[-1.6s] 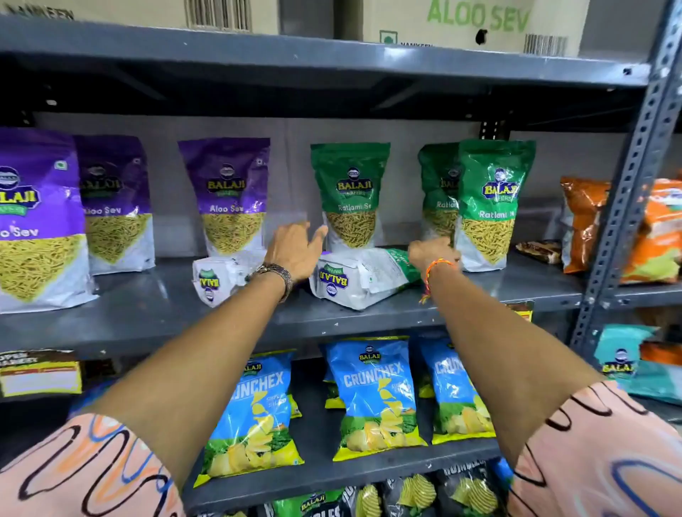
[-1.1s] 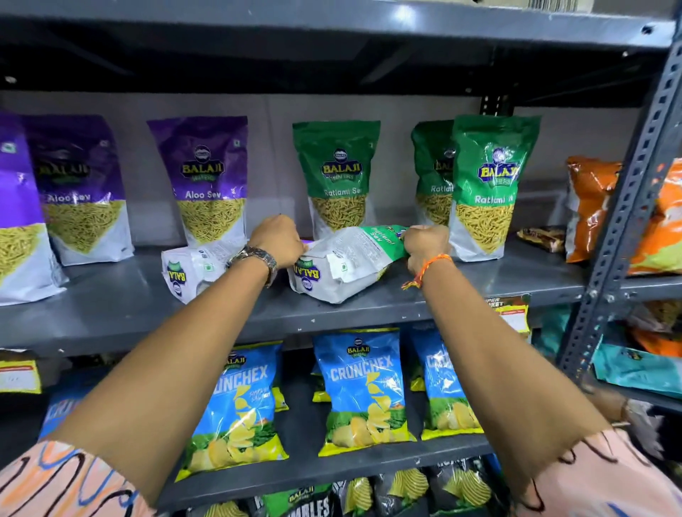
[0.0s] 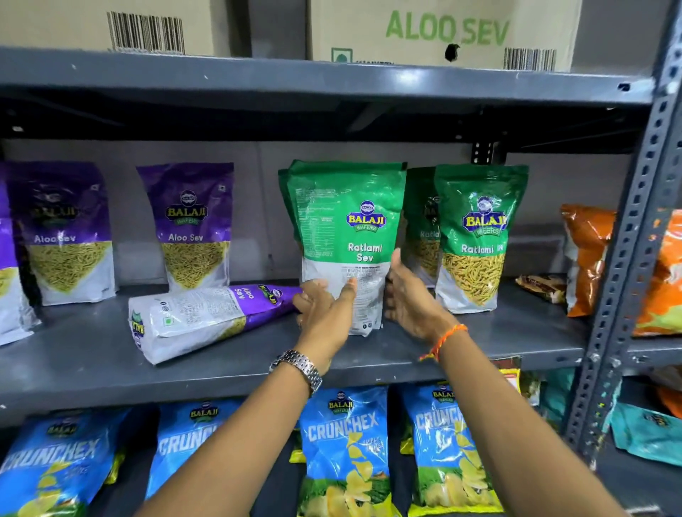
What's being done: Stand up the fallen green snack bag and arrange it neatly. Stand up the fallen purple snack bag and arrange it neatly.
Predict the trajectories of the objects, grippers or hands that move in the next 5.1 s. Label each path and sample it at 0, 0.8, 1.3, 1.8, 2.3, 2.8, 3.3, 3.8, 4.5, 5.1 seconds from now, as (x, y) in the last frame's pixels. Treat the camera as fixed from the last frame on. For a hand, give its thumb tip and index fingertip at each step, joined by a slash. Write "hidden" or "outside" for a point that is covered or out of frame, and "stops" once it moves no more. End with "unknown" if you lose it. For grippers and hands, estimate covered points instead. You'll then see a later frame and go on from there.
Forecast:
purple Aloo Sev snack bag: (208, 318) (208, 318) (208, 318) (222, 313) (225, 297) (192, 244) (194, 245) (185, 243) (182, 242) (154, 253)
left hand: (352, 280)/(330, 286) (353, 264)/(334, 267) (315, 244)/(331, 253) (194, 273)/(180, 287) (135, 306)/(140, 301) (148, 320)/(125, 288) (150, 286)/(150, 290) (82, 248)/(130, 259) (145, 325)/(150, 294) (106, 354)/(123, 316)
right hand: (392, 251)/(360, 266) (373, 292)/(364, 264) (345, 296)/(376, 275) (234, 303)/(248, 294) (221, 264)/(214, 257) (181, 214)/(169, 211) (194, 258)/(172, 274) (183, 296)/(195, 280) (170, 323)/(168, 297) (151, 346)/(173, 332)

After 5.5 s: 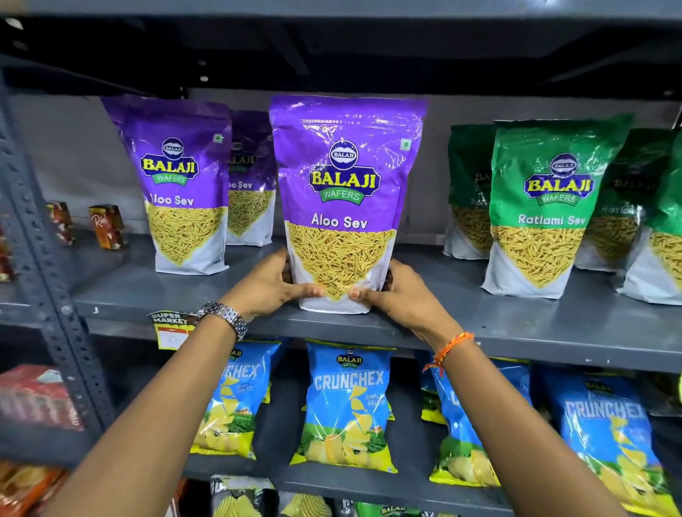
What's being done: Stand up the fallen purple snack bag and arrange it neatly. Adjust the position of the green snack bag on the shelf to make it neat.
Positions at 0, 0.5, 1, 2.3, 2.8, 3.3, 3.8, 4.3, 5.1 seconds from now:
green Ratlami Sev snack bag: (548, 210) (548, 210) (548, 210) (548, 210) (548, 210) (537, 215) (567, 224) (536, 224) (536, 224)
purple Aloo Sev snack bag: (178, 188) (178, 188) (177, 187) (138, 193) (165, 190) hidden hidden hidden hidden
green Ratlami Sev snack bag: (661, 229) (661, 229) (661, 229) (661, 229) (661, 229) (661, 229) (661, 229) (661, 229) outside
left hand: (328, 293)/(318, 261) (323, 295)/(308, 260) (183, 271)/(173, 240) (156, 291)/(146, 249) (451, 282)/(423, 228) (533, 277)/(528, 259) (601, 302)/(549, 277) (674, 286)/(666, 266) outside
right hand: (348, 293)/(357, 276) (349, 294)/(372, 261) (173, 222)/(215, 207) (173, 243)/(212, 221) (573, 219)/(620, 208) (548, 276)/(546, 261) (591, 302)/(585, 280) outside outside

